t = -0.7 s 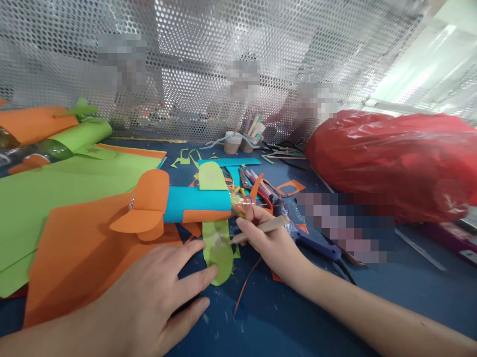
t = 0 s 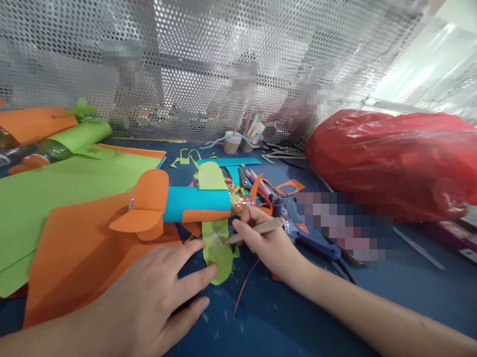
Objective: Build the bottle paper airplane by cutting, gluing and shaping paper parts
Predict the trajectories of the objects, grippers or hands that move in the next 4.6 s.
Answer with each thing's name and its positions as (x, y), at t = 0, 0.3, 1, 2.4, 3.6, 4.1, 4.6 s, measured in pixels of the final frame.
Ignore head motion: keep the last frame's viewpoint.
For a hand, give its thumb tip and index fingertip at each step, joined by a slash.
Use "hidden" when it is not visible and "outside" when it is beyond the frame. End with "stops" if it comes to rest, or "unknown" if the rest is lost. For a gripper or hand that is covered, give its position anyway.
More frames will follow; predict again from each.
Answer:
bottle airplane with blue, orange and green paper: (196, 204) (196, 204) (196, 204) (196, 204) (196, 204) (197, 204) (193, 194)
beige marker pen: (256, 230) (257, 230) (257, 231) (258, 231) (282, 225) (283, 232) (268, 218)
left hand: (198, 295)/(217, 271) (197, 294)/(216, 271) (199, 294)/(217, 271) (198, 292)/(217, 270) (198, 293)/(218, 264) (202, 290)/(207, 273) (124, 222)/(136, 220)
right hand: (233, 219)/(249, 232) (233, 220)/(249, 233) (234, 222)/(250, 232) (237, 222)/(253, 232) (263, 201)/(264, 216) (256, 207)/(257, 212) (250, 203)/(251, 200)

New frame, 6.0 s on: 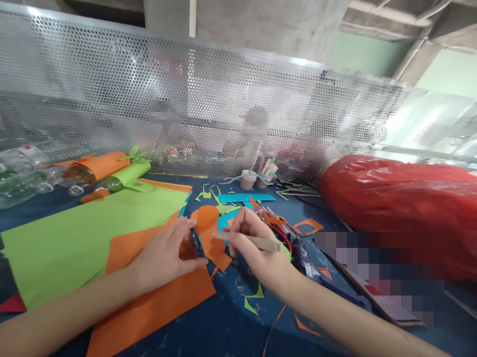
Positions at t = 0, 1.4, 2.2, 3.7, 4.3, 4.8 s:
beige marker pen: (249, 241) (238, 243) (247, 236) (242, 244) (242, 237) (243, 238)
left hand: (204, 257)/(198, 226) (205, 258)/(199, 237) (205, 256)/(200, 231) (205, 257)/(200, 234) stops
right hand: (228, 235)/(237, 237) (219, 232)/(231, 241) (230, 227)/(243, 236) (226, 235)/(237, 243) (226, 225)/(236, 234) (230, 229)/(240, 236)

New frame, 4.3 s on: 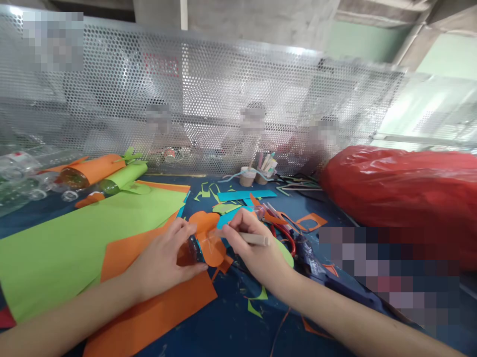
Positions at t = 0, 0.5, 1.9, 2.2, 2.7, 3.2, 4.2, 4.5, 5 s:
beige marker pen: (242, 237) (243, 238) (240, 242) (236, 241) (254, 238) (246, 237) (243, 239) stops

